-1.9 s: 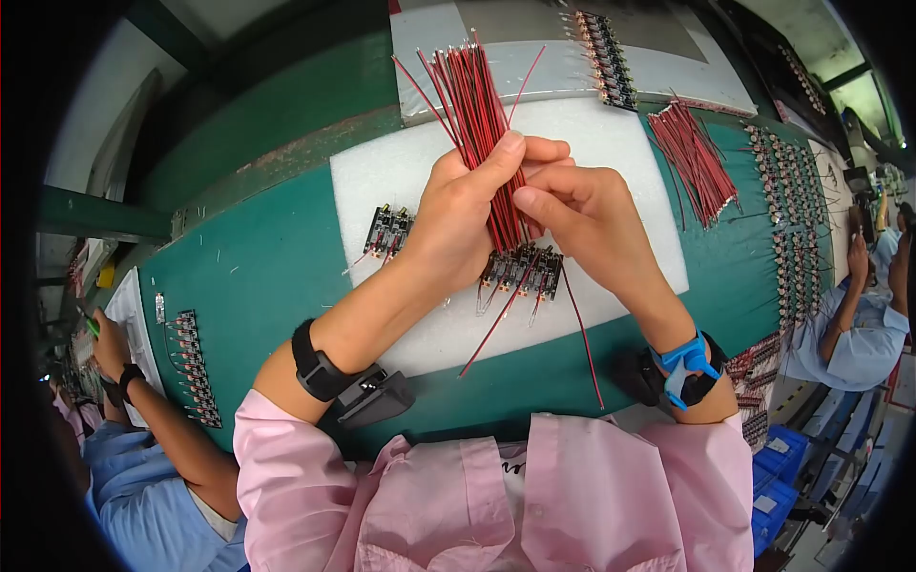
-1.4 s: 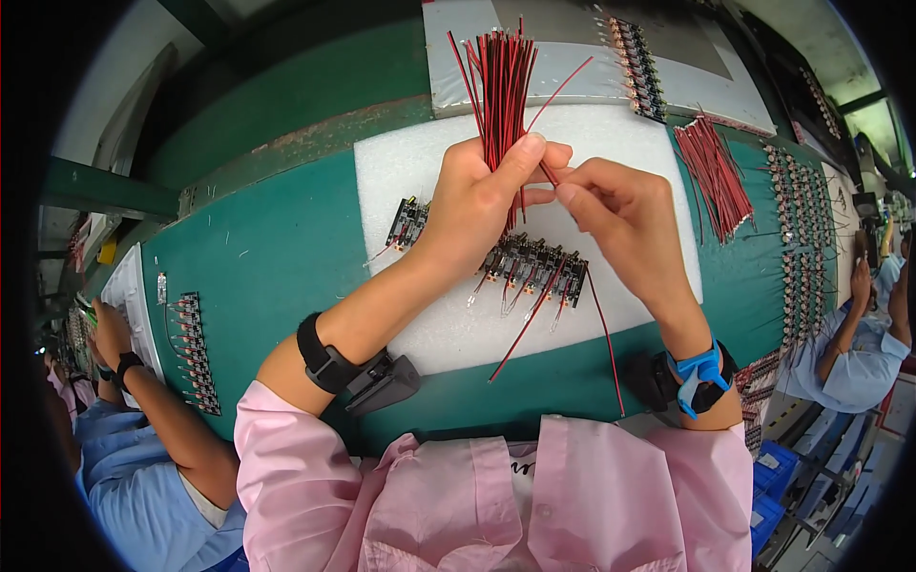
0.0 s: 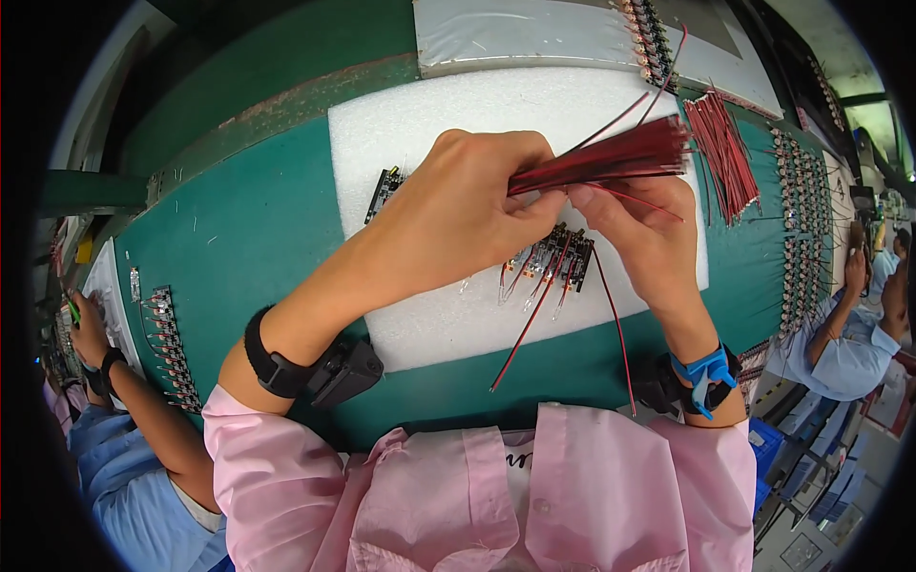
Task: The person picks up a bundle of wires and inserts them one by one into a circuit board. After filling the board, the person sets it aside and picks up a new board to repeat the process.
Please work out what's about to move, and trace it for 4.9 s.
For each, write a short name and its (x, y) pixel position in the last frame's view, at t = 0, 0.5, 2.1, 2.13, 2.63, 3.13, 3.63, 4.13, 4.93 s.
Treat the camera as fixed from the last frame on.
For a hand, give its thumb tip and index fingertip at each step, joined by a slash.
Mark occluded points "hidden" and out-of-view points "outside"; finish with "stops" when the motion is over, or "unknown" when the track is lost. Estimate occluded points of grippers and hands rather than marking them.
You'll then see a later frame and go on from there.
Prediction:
bundle of red and black wires: (580, 166) (525, 117) (528, 119) (526, 120) (532, 123) (538, 121) (546, 126) (548, 129) (382, 82)
single red and black wire: (647, 114) (590, 149) (564, 143) (563, 144) (551, 149) (561, 142) (566, 137) (545, 143) (527, 170)
left hand: (553, 201)/(545, 185) (549, 173)/(499, 181) (549, 171)/(505, 178) (550, 173)/(505, 179) (555, 178)/(500, 186) (553, 176)/(506, 181) (552, 178)/(513, 179) (554, 181)/(517, 180) (535, 179)/(501, 156)
right hand: (581, 186)/(574, 185) (571, 217)/(583, 216) (562, 221)/(573, 214) (562, 221)/(573, 214) (565, 223)/(571, 215) (563, 220)/(572, 211) (563, 217)/(568, 209) (563, 214)/(564, 206) (566, 218)/(570, 211)

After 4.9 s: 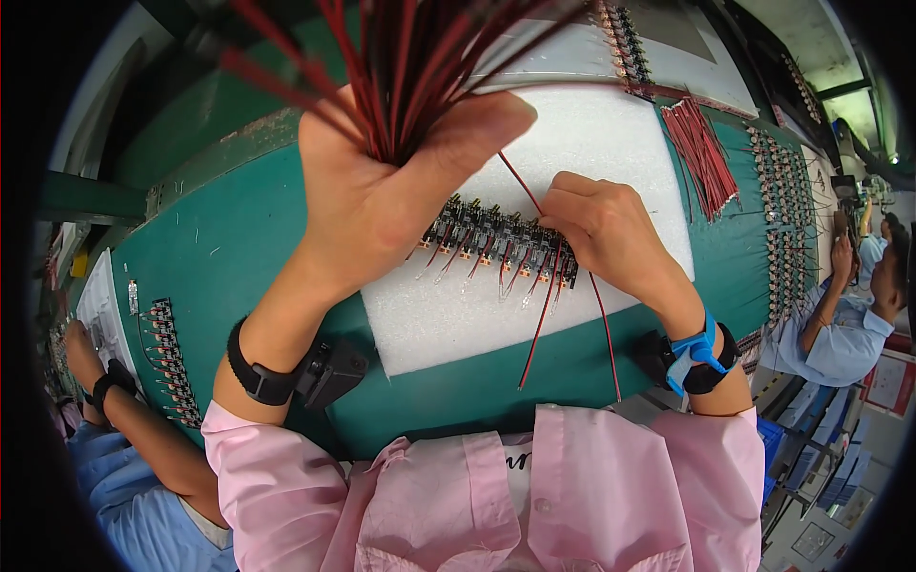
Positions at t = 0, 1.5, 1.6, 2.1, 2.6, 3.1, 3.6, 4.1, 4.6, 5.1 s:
bundle of red and black wires: (398, 93) (495, 370) (494, 369) (497, 371) (498, 371) (466, 349) (480, 113) (487, 108) (523, 119) (493, 81)
single red and black wire: (518, 177) (543, 145) (542, 148) (536, 174) (558, 176) (553, 185) (483, 291) stops
single red and black wire: hidden hidden hidden hidden hidden hidden hidden (551, 112) (597, 98) (552, 124)
left hand: (531, 176)/(501, 158) (451, 338)/(440, 327) (452, 339)/(440, 326) (452, 342)/(440, 329) (452, 338)/(438, 327) (420, 316)/(407, 296) (511, 89)/(537, 129) (519, 99)/(545, 127) (554, 166)/(542, 183) (545, 122)/(528, 139)
right hand: (555, 222)/(559, 215) (552, 223)/(559, 217) (552, 222)/(560, 217) (554, 227)/(559, 222) (559, 231)/(562, 223) (562, 232)/(561, 227) (563, 204)/(563, 202) (550, 165)/(551, 184) (568, 145)/(561, 157) (542, 179)/(540, 192)

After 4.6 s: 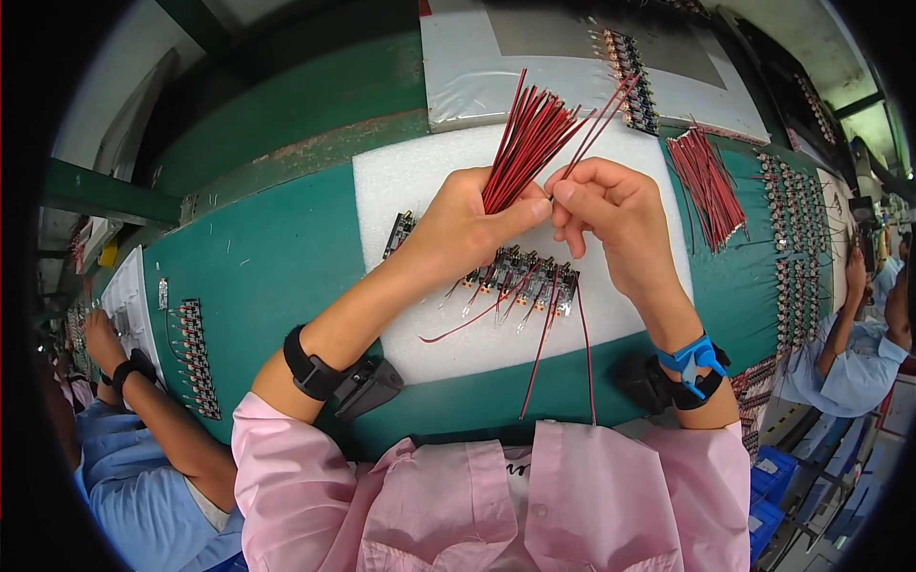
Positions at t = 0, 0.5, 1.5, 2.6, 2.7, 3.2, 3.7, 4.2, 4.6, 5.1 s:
bundle of red and black wires: (521, 160) (491, 128) (533, 170) (499, 163) (500, 164) (504, 165) (417, 123) (438, 129) (437, 130) (414, 148)
single red and black wire: (590, 139) (545, 165) (580, 141) (556, 180) (553, 178) (546, 180) (557, 178) (561, 179) (554, 198) (488, 336)
left hand: (548, 204)/(539, 219) (536, 166)/(524, 180) (535, 226)/(529, 223) (499, 209)/(476, 215) (502, 210)/(478, 217) (504, 212)/(476, 216) (470, 144)/(459, 176) (474, 147)/(471, 173) (475, 143)/(461, 172) (440, 113)/(473, 150)
right hand: (562, 184)/(556, 195) (537, 216)/(536, 228) (557, 194)/(551, 202) (541, 247)/(549, 247) (539, 249)/(548, 246) (538, 248)/(548, 245) (540, 248)/(552, 246) (539, 246)/(552, 247) (541, 248)/(551, 248) (548, 252)/(546, 244)

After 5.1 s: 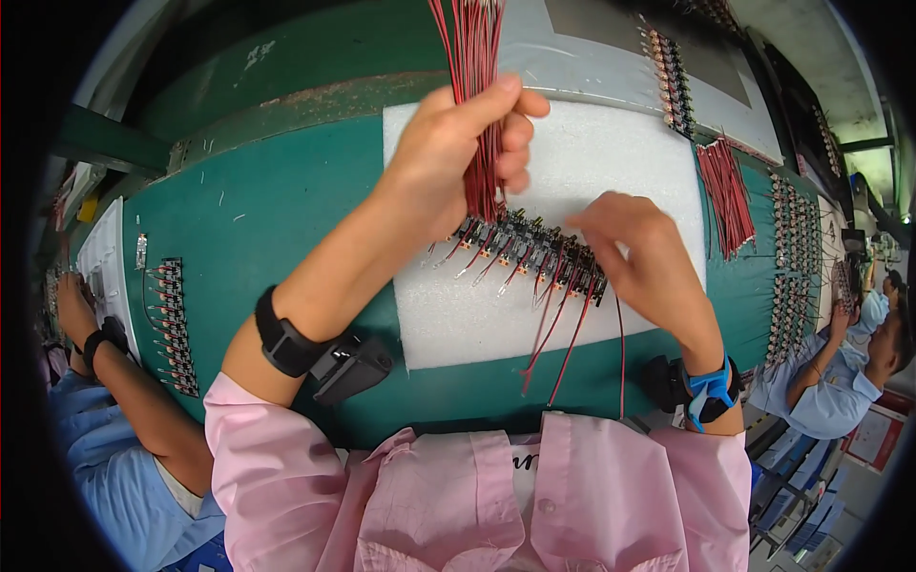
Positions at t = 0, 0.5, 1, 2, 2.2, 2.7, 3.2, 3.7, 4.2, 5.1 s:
bundle of red and black wires: (478, 103) (506, 111) (558, 133) (538, 130) (536, 125) (520, 101) (500, 73) (501, 75) (503, 78) (470, 96)
single red and black wire: hidden (596, 113) (667, 121) (603, 141) (583, 145) (578, 149) (590, 166) (597, 159) (602, 161) (512, 307)
left hand: (518, 72)/(543, 118) (549, 85)/(578, 124) (581, 188)/(567, 200) (551, 198)/(520, 205) (552, 182)/(520, 195) unknown
right hand: (590, 237)/(588, 230) (588, 189)/(587, 203) (603, 165)/(602, 178) (563, 215)/(570, 215) (555, 218)/(568, 218) (555, 218)/(568, 215) (558, 220)/(573, 222) (558, 218)/(573, 223) (560, 220)/(577, 222) (564, 222)/(572, 219)

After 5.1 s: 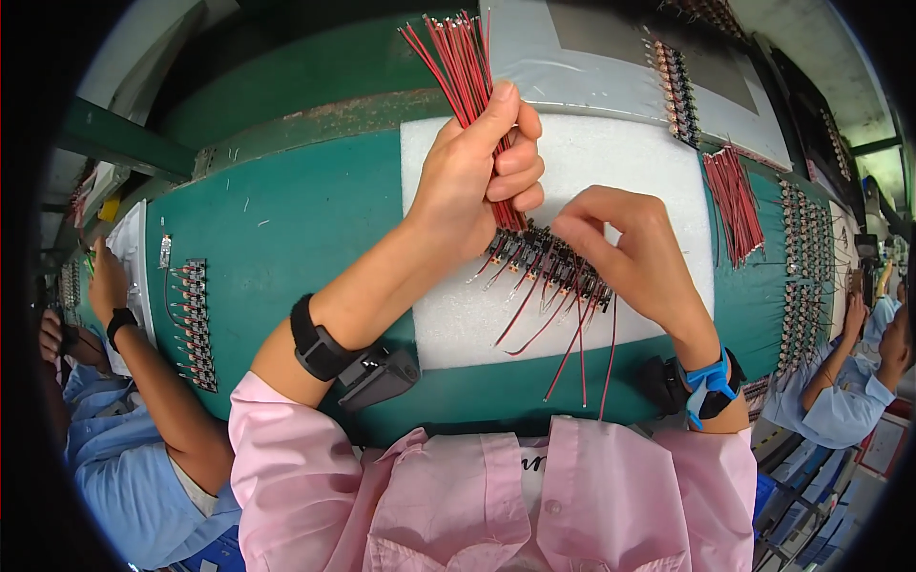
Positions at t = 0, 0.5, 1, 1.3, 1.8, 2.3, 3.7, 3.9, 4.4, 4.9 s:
bundle of red and black wires: (478, 117) (516, 114) (506, 123) (427, 60) (608, 225) outside (516, 96) (493, 107) (552, 117) (588, 157)
left hand: (506, 84)/(539, 130) (557, 95)/(589, 133) (542, 101)/(578, 134) (473, 55)/(512, 89) (654, 273)/(598, 284) (674, 51)/(651, 120) (566, 92)/(600, 103) (530, 88)/(580, 94) (578, 166)/(579, 151) (552, 190)/(549, 181)
right hand: (568, 233)/(576, 229) (565, 210)/(576, 219) (557, 195)/(565, 207) (589, 174)/(582, 182) (779, 109)/(718, 183) (730, 56)/(656, 25) (565, 141)/(558, 156) (567, 139)/(565, 159) (590, 132)/(583, 136) (586, 154)/(579, 155)

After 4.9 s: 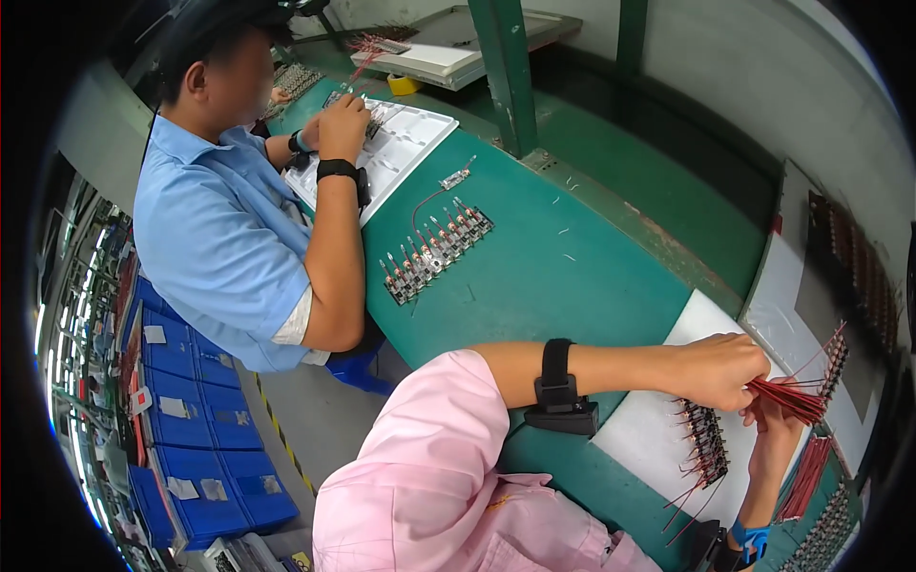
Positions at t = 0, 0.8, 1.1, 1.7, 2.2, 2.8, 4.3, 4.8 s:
bundle of red and black wires: (773, 392) (799, 394) (774, 342) (751, 348) (751, 350) (750, 356) (746, 317) (749, 320)
single red and black wire: hidden hidden hidden (791, 371) (787, 371) (781, 384) (758, 392) (759, 387)
left hand: (746, 396)/(745, 390) (777, 423)/(779, 411) (761, 390)/(750, 390) (740, 393)/(729, 396) (737, 389)/(728, 389) (737, 388)/(721, 390) (749, 349)/(717, 358) (750, 350)/(716, 357)
right hand: (769, 388)/(764, 385) (799, 408)/(792, 405) (774, 395)/(766, 391) (748, 392)/(743, 390) (748, 387)/(744, 393) (733, 400)/(732, 403) (714, 413)/(719, 420) (714, 411)/(718, 417)

